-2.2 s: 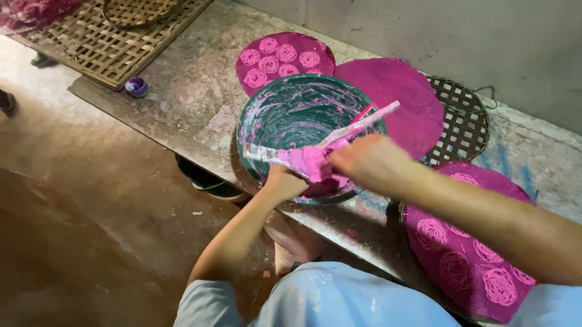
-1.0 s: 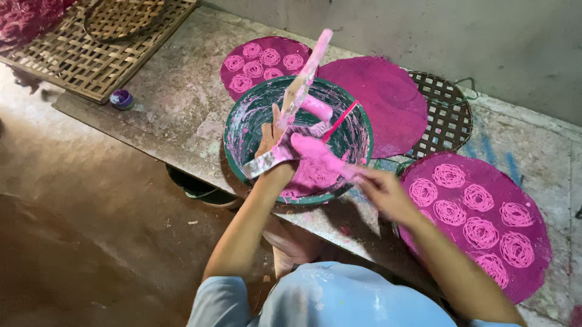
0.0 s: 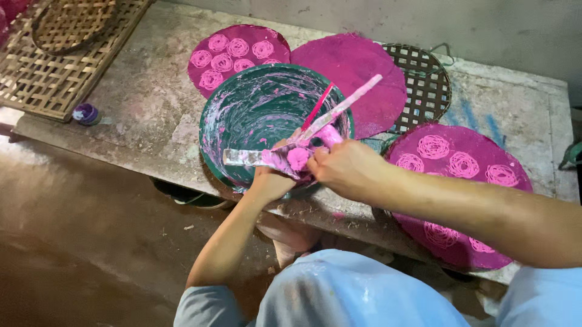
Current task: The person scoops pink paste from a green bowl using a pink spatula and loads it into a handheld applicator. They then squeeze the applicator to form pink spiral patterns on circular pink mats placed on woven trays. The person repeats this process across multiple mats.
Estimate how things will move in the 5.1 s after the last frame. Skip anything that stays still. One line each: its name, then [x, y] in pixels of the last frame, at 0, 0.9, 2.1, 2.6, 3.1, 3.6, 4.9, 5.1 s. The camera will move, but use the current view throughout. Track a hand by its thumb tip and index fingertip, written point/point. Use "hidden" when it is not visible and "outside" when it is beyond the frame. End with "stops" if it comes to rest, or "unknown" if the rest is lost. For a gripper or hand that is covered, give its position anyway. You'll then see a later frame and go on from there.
wooden paste press applicator: [298, 153] [256, 136] [209, 133] [407, 193] [515, 247] outside [471, 234] [477, 198]
paste-covered wooden spatula: [314, 159] [284, 169] [312, 151] [328, 172] stops
round pink mat with spirals: [457, 195] [457, 195] [457, 195] [457, 195] [457, 195] [443, 200] [482, 208] [482, 208]
left hand: [307, 167]/[301, 132] [277, 145]/[261, 118] [235, 141]/[223, 132] [396, 236]/[401, 210] [521, 264]/[515, 247] [501, 137]/[498, 133] [413, 168]/[442, 142] [424, 143]/[438, 126]
right hand: [326, 171]/[326, 164] [322, 183]/[314, 168] [342, 153]/[333, 144] [516, 169]/[470, 118] [573, 277]/outside outside [521, 247]/[476, 260] [524, 211]/[503, 236]

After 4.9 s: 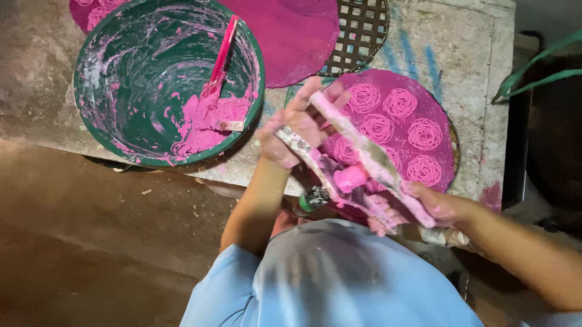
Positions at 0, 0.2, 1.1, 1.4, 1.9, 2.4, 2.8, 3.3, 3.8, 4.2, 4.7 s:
wooden paste press applicator: [356, 174] [367, 135] [343, 115] [325, 107] [493, 141] [489, 134] [503, 112] stops
round pink mat with spirals: [389, 141] [389, 141] [389, 141] [389, 141] [389, 141] [389, 141] [377, 150] [377, 138] [376, 137] [403, 123] outside
left hand: [278, 113]/[316, 80] [297, 83]/[312, 61] [278, 73]/[285, 69] [251, 47]/[271, 43] [300, 180]/[303, 164] [296, 145]/[302, 133] [302, 128]/[297, 128] [305, 113]/[300, 111] [310, 114]/[301, 114] [327, 82]/[325, 83] outside
right hand: [403, 182]/[371, 197] [416, 146]/[402, 171] [384, 133]/[384, 155] [361, 134]/[346, 126] [464, 187]/[462, 170] [458, 151]/[497, 148] [451, 154]/[461, 145] [436, 140]/[444, 138] [440, 138]/[445, 123] [494, 96]/[499, 73] outside

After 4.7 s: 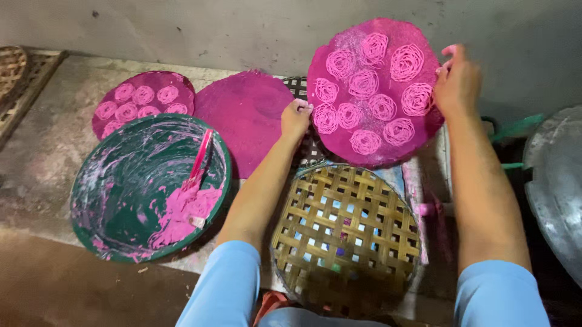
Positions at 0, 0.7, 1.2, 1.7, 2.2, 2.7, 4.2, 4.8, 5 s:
round pink mat with spirals: [375, 93] [353, 127] stops
round pink mat: [244, 118] [244, 118] [250, 119] [296, 194] [275, 218] [276, 216] [275, 209] stops
left hand: [315, 100]/[312, 101] [299, 157]/[287, 127] [258, 126]/[254, 131] [292, 228]/[295, 218] [258, 269]/[261, 257] [261, 268]/[266, 254] [257, 263]/[261, 249] stops
right hand: [440, 66]/[445, 49] [416, 122]/[428, 105] [424, 257]/[456, 245] [423, 213]/[435, 200] [368, 142]/[361, 125] [373, 138]/[361, 127] [362, 129]/[358, 124] [351, 131]/[361, 128] [351, 134]/[351, 127]

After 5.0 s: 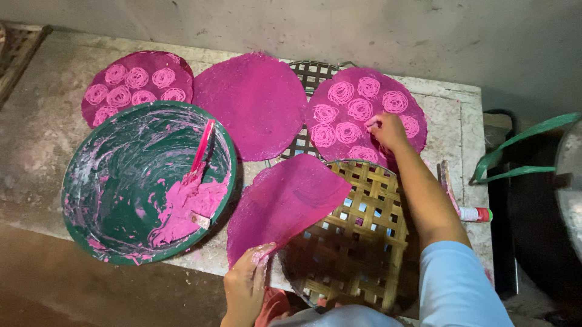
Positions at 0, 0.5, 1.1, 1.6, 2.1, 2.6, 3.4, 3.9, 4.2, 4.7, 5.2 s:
wooden paste press applicator: [457, 209] [457, 209] [457, 209] [457, 209] [457, 209] [457, 209] [452, 227] [479, 202] [384, 243] [328, 243] [324, 233]
round pink mat: [284, 204] [284, 202] [282, 202] [275, 211] [286, 217] [252, 236] [353, 257] [349, 271] stops
left hand: [264, 260]/[269, 247] [263, 258]/[269, 244] [259, 260]/[265, 246] [255, 263]/[261, 251] [300, 272]/[308, 256] [280, 260]/[280, 256] [405, 308]/[409, 296] [390, 305]/[398, 283] [290, 196]/[337, 177] [249, 201]/[260, 203] [246, 189]/[257, 198]
right hand: [364, 125]/[364, 117] [372, 129]/[376, 125] [379, 129]/[381, 124] [410, 72]/[406, 64] unknown

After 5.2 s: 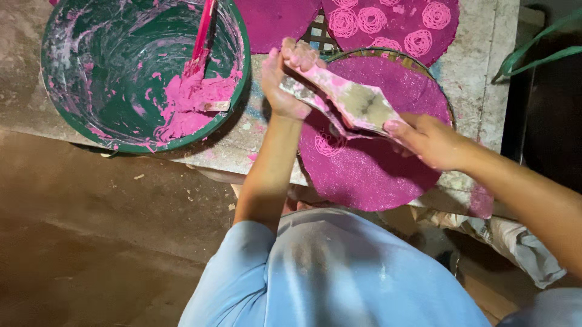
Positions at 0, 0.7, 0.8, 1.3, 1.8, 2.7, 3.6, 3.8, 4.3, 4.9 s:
wooden paste press applicator: [353, 107] [334, 103] [346, 93] [354, 76] [353, 72] [402, 38] [405, 45] [378, 28] [188, 227] outside
left hand: [272, 52]/[285, 62] [239, 38]/[268, 31] [248, 27]/[281, 19] [287, 24]/[299, 33] [286, 17]/[299, 26] outside outside/[353, 6] outside [148, 151]/[244, 166] outside/[11, 299]
right hand: [391, 127]/[395, 145] [374, 119]/[363, 140] [394, 111]/[380, 137] [388, 93]/[383, 107] [387, 86]/[387, 108] [432, 62]/[426, 76] [434, 60]/[435, 80] [405, 48]/[401, 65] [320, 180]/[278, 47] [175, 226]/[178, 193]

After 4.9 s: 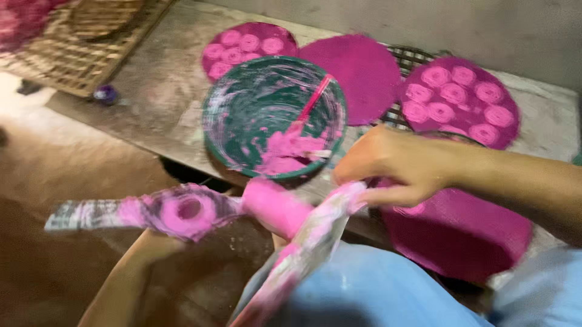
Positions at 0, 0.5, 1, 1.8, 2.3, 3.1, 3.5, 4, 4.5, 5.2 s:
wooden paste press applicator: [241, 213] [228, 152] [215, 134] [221, 139] [229, 114] [223, 104] [213, 117] [208, 128] [242, 116] [251, 122]
red-pink plastic spatula: [311, 104] [311, 104] [324, 85] [302, 111] [278, 95] [270, 114] [315, 112] [310, 114] stops
paste-covered wooden spatula: [312, 153] [312, 153] [312, 153] [312, 153] [312, 153] [312, 153] [312, 153] [295, 112] [270, 146] [291, 124]
left hand: [174, 243]/[220, 240] [234, 171]/[243, 171] [229, 144]/[229, 138] [240, 151]/[236, 145] [241, 119]/[229, 108] [245, 123]/[242, 119] [232, 132]/[225, 125] [224, 130]/[214, 123] [251, 122]/[241, 102] [259, 127]/[230, 91]
right hand: [349, 209]/[347, 190] [277, 107]/[257, 86] [300, 111]/[291, 108] [280, 133]/[282, 132] [300, 105]/[285, 95] [301, 128]/[294, 119] [320, 141]/[325, 133] [341, 119]/[338, 121] [297, 157]/[289, 140] [321, 128]/[315, 122]

